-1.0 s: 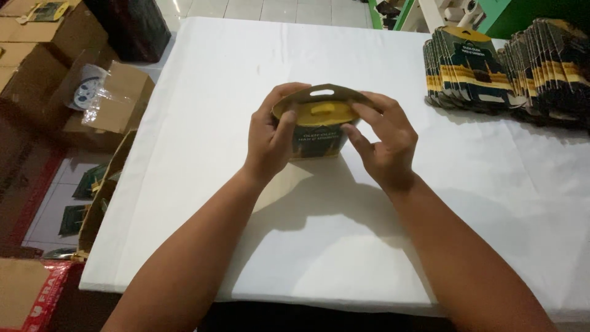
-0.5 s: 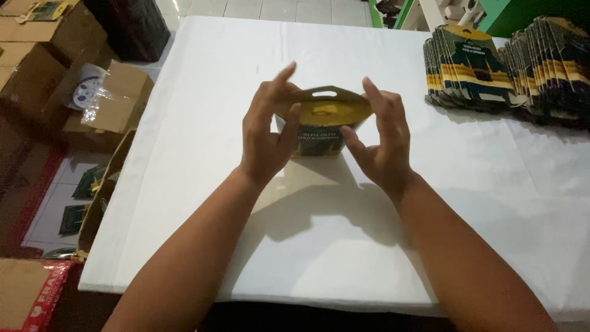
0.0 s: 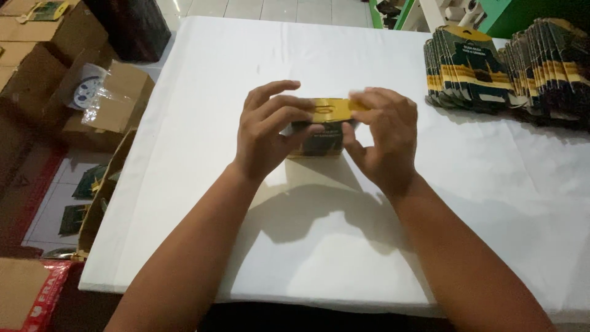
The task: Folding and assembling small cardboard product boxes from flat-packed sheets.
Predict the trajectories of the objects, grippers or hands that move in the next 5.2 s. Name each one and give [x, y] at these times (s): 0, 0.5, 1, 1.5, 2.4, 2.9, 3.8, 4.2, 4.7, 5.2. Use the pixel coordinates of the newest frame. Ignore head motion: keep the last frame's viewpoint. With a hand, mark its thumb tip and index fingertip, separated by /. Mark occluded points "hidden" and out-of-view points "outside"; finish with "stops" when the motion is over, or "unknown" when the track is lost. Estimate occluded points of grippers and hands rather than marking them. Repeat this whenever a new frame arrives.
green and yellow cardboard product box: [320, 125] [327, 127] [327, 127] [176, 121] hidden hidden hidden hidden hidden hidden
green and yellow cardboard product box: [478, 63] [478, 63] [478, 63] [478, 63] [478, 63] [478, 63] [554, 8] [316, 124] [333, 95] [320, 99]
left hand: [323, 126]/[312, 119] [323, 123]/[319, 120] [317, 150]/[301, 100] [175, 151]/[140, 118] [140, 127]/[122, 123] [317, 150]/[315, 130] [322, 155]/[322, 129] [262, 96]/[289, 121] [318, 117]/[315, 114] [334, 162]/[301, 80]
right hand: [342, 124]/[352, 118] [343, 124]/[347, 108] [364, 127]/[366, 107] [323, 151]/[320, 137] [319, 147]/[316, 134] [370, 97]/[380, 88] [568, 23]/[554, 27] [335, 138]/[340, 121] [355, 116]/[354, 96] [314, 141]/[320, 84]

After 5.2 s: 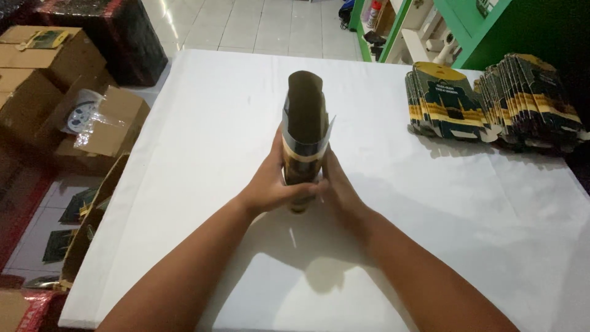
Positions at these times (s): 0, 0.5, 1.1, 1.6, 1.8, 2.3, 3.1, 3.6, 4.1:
green and yellow cardboard product box: [304, 143] [316, 145] [311, 156] [309, 153] [305, 149] [308, 150] [309, 146] [310, 143] [323, 142]
left hand: [323, 193]/[291, 114] [326, 187]/[304, 119] [294, 158]/[301, 143] [290, 134]/[298, 121] [308, 155]/[323, 146] [321, 174]/[318, 146] [315, 175]/[313, 162] [283, 142]/[276, 103] [317, 175]/[310, 150]
right hand: [301, 176]/[308, 120] [331, 161]/[355, 135] [331, 163]/[343, 142] [347, 172]/[330, 145] [318, 177]/[339, 154] [320, 173]/[344, 151] [310, 179]/[312, 157] [345, 158]/[354, 136] [326, 157]/[333, 128]

